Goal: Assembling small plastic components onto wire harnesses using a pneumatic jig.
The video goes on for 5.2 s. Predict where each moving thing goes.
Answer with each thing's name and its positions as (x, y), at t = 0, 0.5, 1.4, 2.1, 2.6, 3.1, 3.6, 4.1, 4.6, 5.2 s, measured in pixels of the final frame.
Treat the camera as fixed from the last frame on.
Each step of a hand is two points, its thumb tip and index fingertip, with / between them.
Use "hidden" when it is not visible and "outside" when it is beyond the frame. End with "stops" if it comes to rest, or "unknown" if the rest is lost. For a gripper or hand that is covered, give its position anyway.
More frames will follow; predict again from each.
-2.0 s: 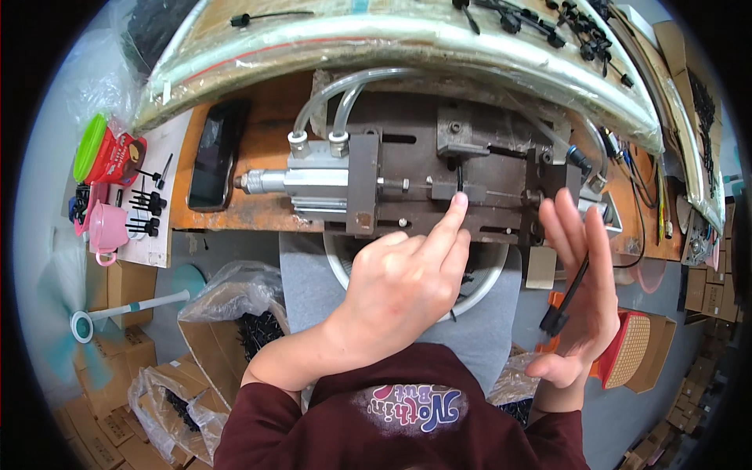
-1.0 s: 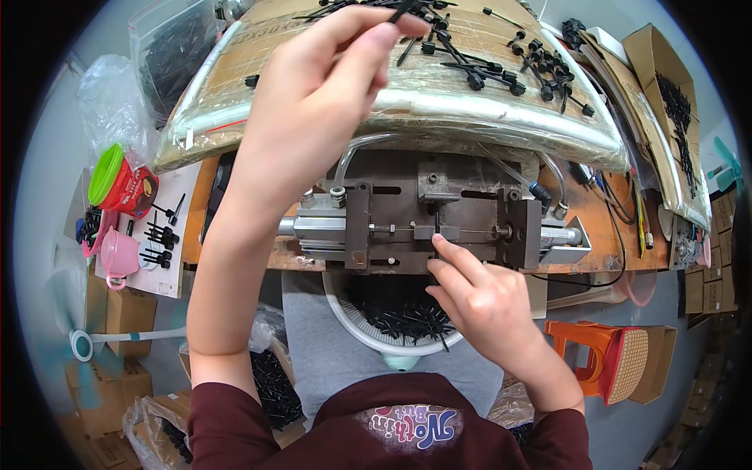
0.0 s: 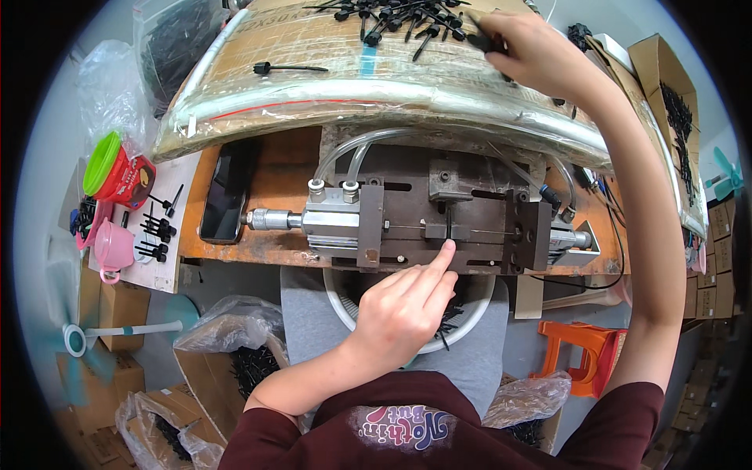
bunch of black plastic pins: (484, 42) (546, 155) (541, 253) (552, 240) (533, 248) (551, 238) (498, 288) (552, 258) (512, 286) hidden
left hand: (447, 297)/(447, 280) (455, 294)/(455, 253) (442, 290)/(446, 270) (443, 312)/(447, 289) (466, 311)/(470, 277) (447, 301)/(452, 278) (472, 330)/(484, 288) (433, 299)/(445, 278) (462, 320)/(475, 291) (444, 290)/(448, 272)
right hand: (492, 52)/(489, 33) (559, 130)/(539, 123) (559, 229)/(541, 228) (567, 212)/(549, 204) (547, 229)/(532, 222) (547, 231)/(551, 214) (509, 276)/(510, 249) (532, 256)/(543, 239) (502, 269)/(504, 270) (532, 274)/(524, 278)

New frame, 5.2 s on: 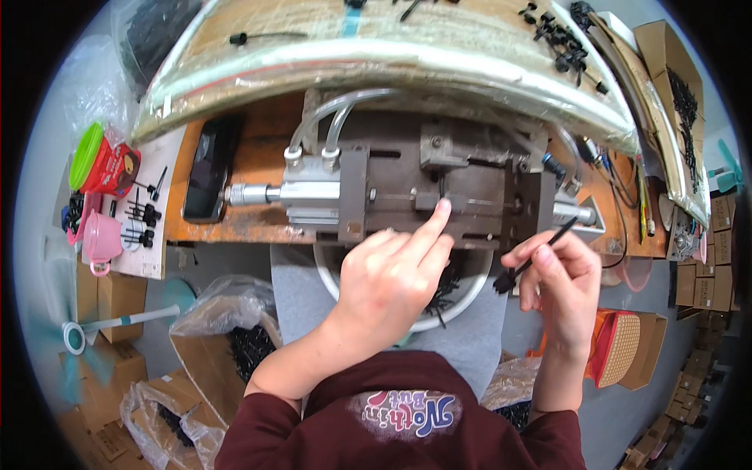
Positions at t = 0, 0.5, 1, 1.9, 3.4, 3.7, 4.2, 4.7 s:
black plastic pin: (532, 257) (510, 226) (443, 220) (439, 189) hidden hidden hidden hidden
bunch of black plastic pins: (560, 42) (560, 42) (550, 42) (457, 31) (527, 257) (532, 271) (508, 256) (542, 289)
black plastic pin: hidden hidden hidden hidden (438, 235) (440, 196) (440, 220) hidden
left hand: (436, 266)/(440, 246) (470, 283)/(480, 246) (441, 288)/(442, 264) (438, 264)/(438, 248) (440, 301)/(442, 268) (440, 268)/(441, 244) (467, 325)/(479, 294) (438, 266)/(440, 244)
right hand: (532, 250)/(524, 254) (510, 219)/(498, 222) (595, 69)/(546, 10) (489, 42)/(483, 21) (522, 237)/(504, 267) (525, 253)/(506, 274) (492, 249)/(485, 259) (557, 259)/(528, 290)

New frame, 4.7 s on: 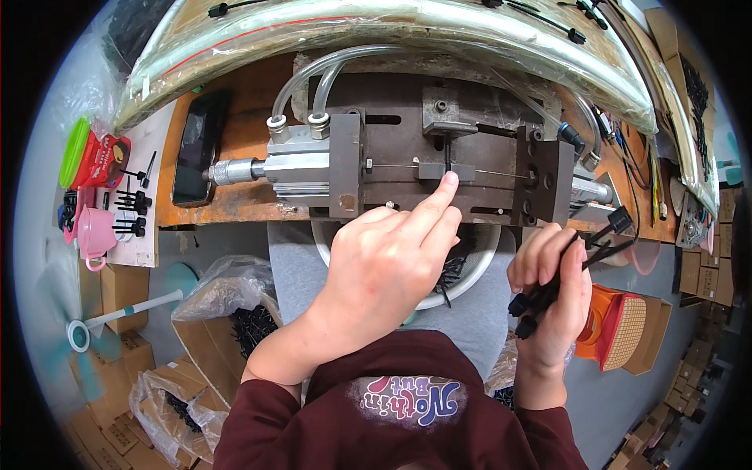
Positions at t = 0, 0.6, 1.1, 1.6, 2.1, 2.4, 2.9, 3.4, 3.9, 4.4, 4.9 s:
bunch of black plastic pins: (562, 273) (531, 244) (550, 259) (549, 262) (563, 243) (554, 266) (539, 302) (558, 285) hidden hidden hidden
black plastic pin: hidden hidden (453, 208) (448, 168) hidden hidden hidden hidden hidden hidden hidden
black plastic pin: hidden hidden hidden hidden (455, 195) (447, 165) hidden hidden hidden hidden hidden
black plastic pin: hidden hidden hidden hidden hidden hidden (464, 300) (448, 167) hidden hidden hidden
black plastic pin: hidden hidden hidden hidden hidden hidden hidden hidden (474, 191) (446, 163) hidden
black plastic pin: hidden hidden hidden hidden hidden hidden hidden hidden (551, 261) (564, 222) (455, 176)
left hand: (445, 243)/(447, 219) (478, 323)/(501, 298) (436, 293)/(462, 262) (438, 249)/(446, 221) (447, 278)/(459, 247) (443, 243)/(446, 219) (457, 319)/(475, 273) (444, 246)/(447, 219) (454, 281)/(483, 248) (432, 249)/(441, 218) (446, 263)/(450, 228)
right hand: (578, 239)/(546, 272) (550, 208)/(516, 237) (562, 226)/(531, 252) (560, 234)/(533, 253) (565, 223)/(524, 224) (544, 257)/(505, 267) (523, 253)/(532, 208) (590, 251)/(513, 254) (585, 221)/(523, 215) (593, 181)/(551, 210) (521, 25)/outside

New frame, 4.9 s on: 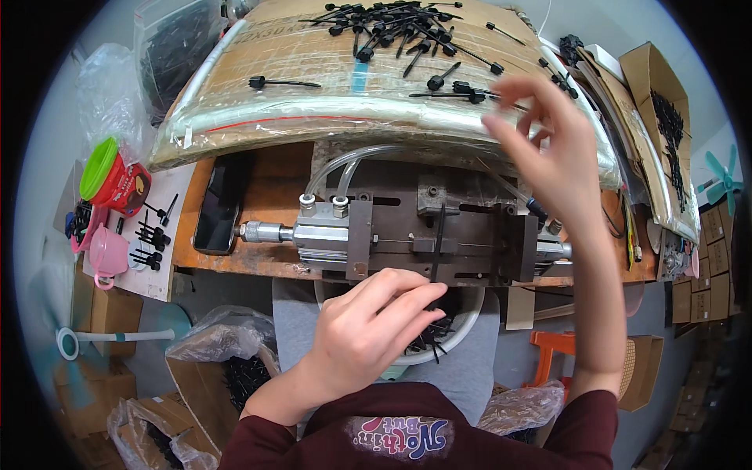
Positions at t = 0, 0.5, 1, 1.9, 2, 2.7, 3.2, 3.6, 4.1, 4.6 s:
bunch of black plastic pins: (461, 90) (446, 85) (466, 253) (475, 300) (473, 299) hidden hidden hidden hidden hidden
black plastic pin: hidden hidden (434, 311) (432, 257) (432, 257) hidden hidden hidden hidden hidden
black plastic pin: hidden hidden hidden (463, 278) (458, 276) (434, 238) hidden hidden hidden hidden
black plastic pin: hidden hidden hidden hidden hidden (521, 278) (439, 282) (434, 246) hidden hidden
black plastic pin: (281, 82) (281, 82) (281, 82) (281, 82) (281, 82) (281, 82) (281, 82) (288, 78) (415, 248) (441, 237)
black plastic pin: (521, 109) (521, 109) (521, 109) (521, 109) (521, 109) (521, 109) (521, 109) (521, 109) (525, 117) (530, 128)
left hand: (431, 317)/(434, 289) (434, 304)/(434, 284) (445, 312)/(440, 267) (462, 341)/(465, 312) (461, 339)/(466, 311) (430, 306)/(432, 283) (281, 71)/(284, 49) (251, 83)/(258, 73) (405, 308)/(410, 277) (434, 301)/(437, 283)
right hand: (492, 123)/(491, 90) (471, 80)/(452, 72) (455, 277)/(451, 246) (454, 296)/(464, 301) (455, 295)/(463, 299) (551, 303)/(538, 264) (434, 308)/(433, 291) (430, 302)/(431, 276) (553, 123)/(555, 109) (547, 151)/(543, 128)

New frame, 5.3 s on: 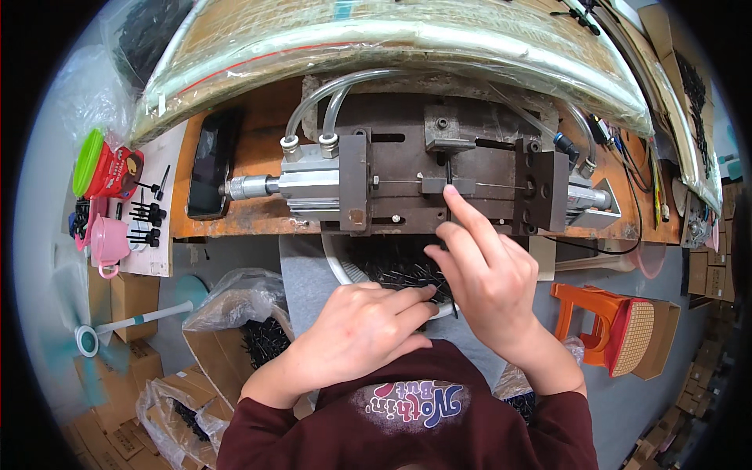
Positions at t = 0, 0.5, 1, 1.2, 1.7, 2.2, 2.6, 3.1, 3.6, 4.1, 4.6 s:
black plastic pin: hidden hidden hidden hidden hidden hidden hidden outside outside (252, 1) (254, 67)
left hand: (427, 345)/(429, 310) (369, 298)/(350, 240) outside outside outside outside outside (396, 94)/outside outside (243, 19)/(239, 6) (276, 125)/(269, 50)
right hand: (439, 254)/(448, 236) (441, 258)/(451, 240) (571, 20)/(581, 12) (529, 8)/outside outside outside outside (472, 283)/(474, 265) (419, 306)/(418, 302) (425, 313)/(425, 293) (383, 2)/outside

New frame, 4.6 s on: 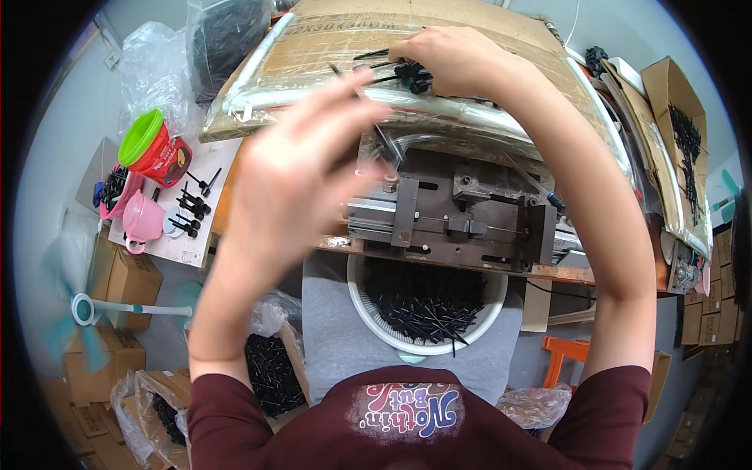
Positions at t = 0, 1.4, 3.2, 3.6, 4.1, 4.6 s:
black plastic pin: (367, 115) (473, 229) hidden hidden hidden hidden
bunch of black plastic pins: (417, 78) (562, 161) (424, 273) (447, 275) (426, 260) (410, 258)
black plastic pin: hidden hidden hidden (451, 272) (488, 254) (469, 235)
left hand: (367, 159)/(381, 108) (480, 290)/(458, 262) (412, 251)/(448, 245) (445, 268)/(462, 250) (432, 266)/(440, 244) (403, 253)/(423, 230)
right hand: (437, 76)/(405, 58) (578, 143)/(563, 141) (466, 295)/(462, 268) (448, 320)/(453, 296) (476, 295)/(486, 276) (467, 281)/(469, 260)

